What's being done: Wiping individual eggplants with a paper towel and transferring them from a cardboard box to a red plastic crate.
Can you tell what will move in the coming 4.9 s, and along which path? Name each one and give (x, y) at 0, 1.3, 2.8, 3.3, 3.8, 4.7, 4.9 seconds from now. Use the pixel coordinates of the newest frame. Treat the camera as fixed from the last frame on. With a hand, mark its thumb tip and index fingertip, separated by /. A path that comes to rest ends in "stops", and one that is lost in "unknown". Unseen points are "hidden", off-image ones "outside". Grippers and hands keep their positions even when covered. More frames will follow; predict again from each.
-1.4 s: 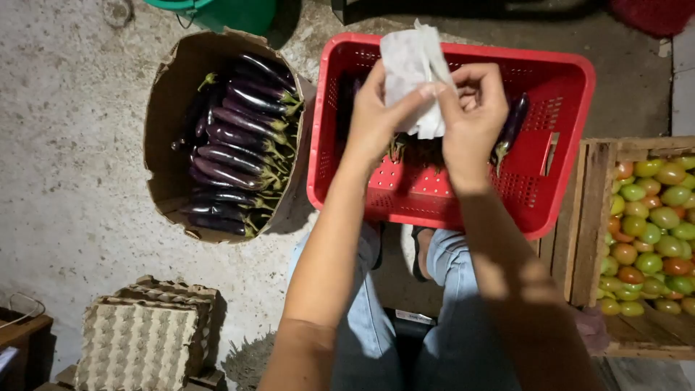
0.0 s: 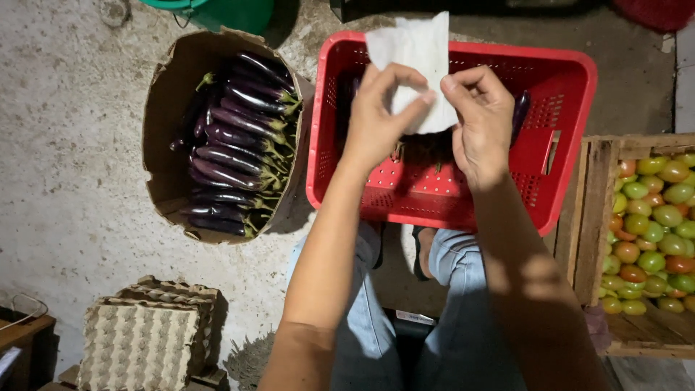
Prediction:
white paper towel: (414, 65) (423, 71) (420, 72) (426, 63) (432, 69) stops
left hand: (431, 99)/(422, 87) (414, 95)/(408, 102) (405, 85)/(399, 91) (405, 87)/(411, 86) (411, 98)/(412, 78) (405, 93)/(393, 29) (414, 91)/(406, 42)
right hand: (443, 81)/(452, 83) (447, 82)/(451, 78) (452, 79)/(446, 84) (469, 77)/(475, 68) (470, 80)/(489, 70) (453, 92)/(449, 81) (450, 94)/(463, 51)

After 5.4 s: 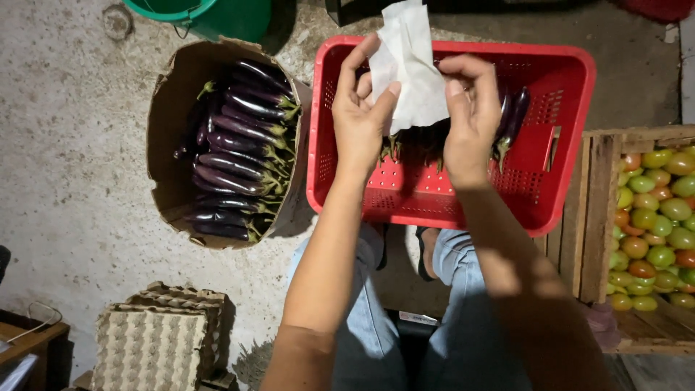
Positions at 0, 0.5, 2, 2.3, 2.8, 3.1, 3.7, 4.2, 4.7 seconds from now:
white paper towel: (407, 67) (393, 67) (355, 120) (348, 125) (337, 126) (362, 138) (426, 171) (479, 263) outside
long purple eggplant: (194, 118) (194, 118) (194, 118) (194, 118) (186, 101) (169, 103) (370, 266) outside (441, 374)
left hand: (398, 86)/(371, 42) (392, 78)/(357, 41) (200, 123)/(191, 121) (206, 105)/(192, 96) (193, 90)/(200, 100) (173, 120)/(185, 127) (336, 249)/(346, 266) (442, 296)/(449, 254) (411, 289)/(423, 257)
right hand: (452, 84)/(445, 65) (410, 95)/(439, 59) (363, 124)/(360, 100) (360, 136)/(352, 110) (351, 126)/(349, 132) (363, 124)/(358, 114) (453, 157)/(437, 128) (493, 251)/(495, 251) (466, 370)/(458, 368)

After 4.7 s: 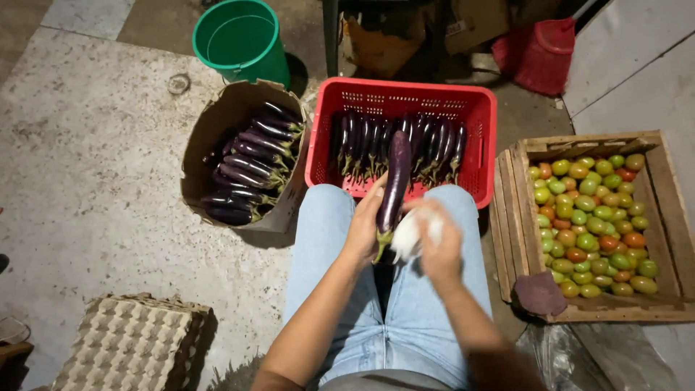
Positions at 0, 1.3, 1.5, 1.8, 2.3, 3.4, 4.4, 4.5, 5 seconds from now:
white paper towel: (413, 232) (398, 221) (368, 246) (378, 201) (390, 222) (386, 219) (376, 182) (380, 175) (358, 248)
long purple eggplant: (395, 182) (389, 203) (380, 203) (377, 221) (383, 207) (383, 205) (378, 213) (379, 212) (383, 203)
left hand: (382, 191)/(391, 172) (377, 210)/(386, 204) (366, 212)/(377, 203) (369, 205)/(381, 195) (370, 207)/(380, 197) (369, 205)/(380, 199) (372, 203)/(384, 202) (370, 201)/(382, 194) (371, 214)/(379, 206)
right hand: (417, 209)/(412, 207) (406, 203)/(396, 202) (361, 226)/(360, 223) (381, 177)/(374, 165) (396, 202)/(386, 200) (395, 192)/(387, 194) (381, 154)/(375, 155) (388, 147)/(380, 150) (354, 229)/(342, 221)

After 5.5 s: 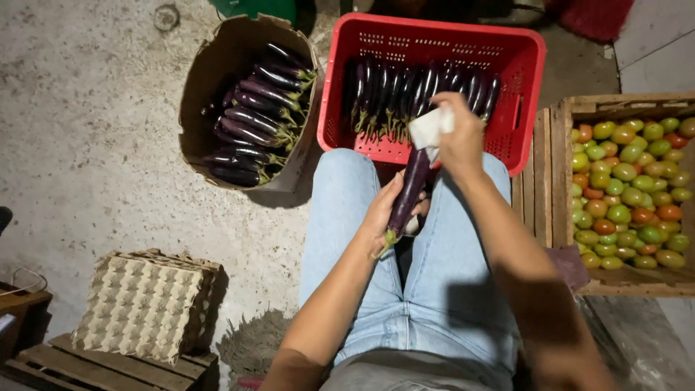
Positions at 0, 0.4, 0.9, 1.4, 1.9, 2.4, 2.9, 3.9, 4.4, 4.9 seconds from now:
white paper towel: (429, 129) (388, 225) (427, 132) (389, 236) (424, 146) (389, 229) (445, 137) (440, 133) (424, 168) (378, 235)
long purple eggplant: (412, 185) (407, 172) (411, 186) (409, 177) (413, 193) (411, 174) (409, 194) (404, 189) (398, 185) (400, 175)
left hand: (403, 174)/(420, 168) (396, 172)/(404, 160) (399, 177)/(417, 169) (401, 183)/(410, 184) (406, 177)/(425, 181) (400, 163)/(414, 172) (401, 175)/(422, 173) (394, 170)/(420, 168) (391, 169)/(412, 169) (418, 183)/(400, 169)
right hand: (445, 105)/(431, 102) (380, 205)/(375, 192) (443, 108)/(428, 105) (381, 211)/(375, 198) (440, 121)/(426, 121) (385, 201)/(378, 186) (468, 109)/(452, 114) (465, 111)/(450, 103) (439, 155)/(429, 133) (401, 178)/(388, 164)

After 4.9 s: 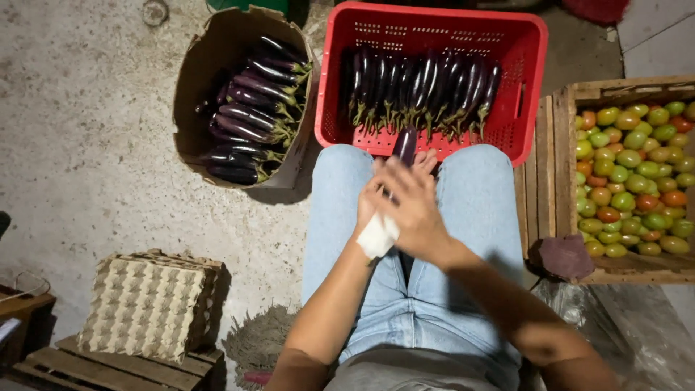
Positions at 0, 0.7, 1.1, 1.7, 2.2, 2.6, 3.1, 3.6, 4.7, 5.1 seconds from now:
white paper towel: (377, 236) (419, 159) (385, 210) (405, 212) (393, 185) (428, 146) (390, 209) (457, 124) (370, 159) (404, 168)
long purple eggplant: (397, 174) (397, 191) (395, 196) (399, 184) (393, 204) (407, 198) (396, 203) (394, 190) (399, 174) (420, 169)
left hand: (415, 181)/(397, 167) (391, 169)/(405, 155) (396, 176)/(412, 172) (387, 173)/(400, 167) (398, 174)/(406, 186) (404, 172)/(415, 161) (399, 180)/(413, 174) (385, 171)/(412, 155) (384, 184)/(373, 149) (419, 207)/(413, 155)
right hand: (398, 177)/(385, 163) (435, 137)/(423, 133) (390, 175)/(375, 158) (419, 183)/(402, 171) (402, 151)/(388, 138) (445, 121)/(430, 113) (397, 177)/(385, 155) (478, 100)/(470, 95) (412, 189)/(405, 164) (427, 181)/(417, 160)

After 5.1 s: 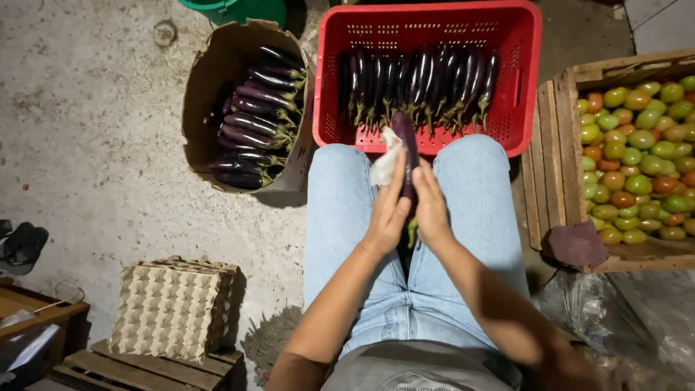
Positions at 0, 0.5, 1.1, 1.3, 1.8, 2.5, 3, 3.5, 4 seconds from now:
white paper towel: (387, 160) (405, 176) (402, 200) (398, 201) (409, 188) (387, 189) (391, 151) (444, 84) (447, 92)
long purple eggplant: (407, 161) (419, 153) (436, 149) (433, 150) (429, 145) (442, 145) (479, 121) (528, 69) (490, 79)
left hand: (403, 197)/(396, 147) (425, 234)/(426, 179) (421, 228)/(421, 188) (400, 219)/(412, 186) (444, 242)/(435, 193) (400, 205)/(402, 185) (404, 155)/(397, 146) (448, 81)/(449, 69) (448, 93)/(450, 79)
right hand: (414, 172)/(404, 152) (434, 162)/(423, 151) (444, 151)/(426, 155) (448, 148)/(422, 154) (441, 150)/(416, 151) (454, 142)/(425, 137) (496, 119)/(462, 109) (548, 65)/(516, 65) (492, 78)/(500, 70)

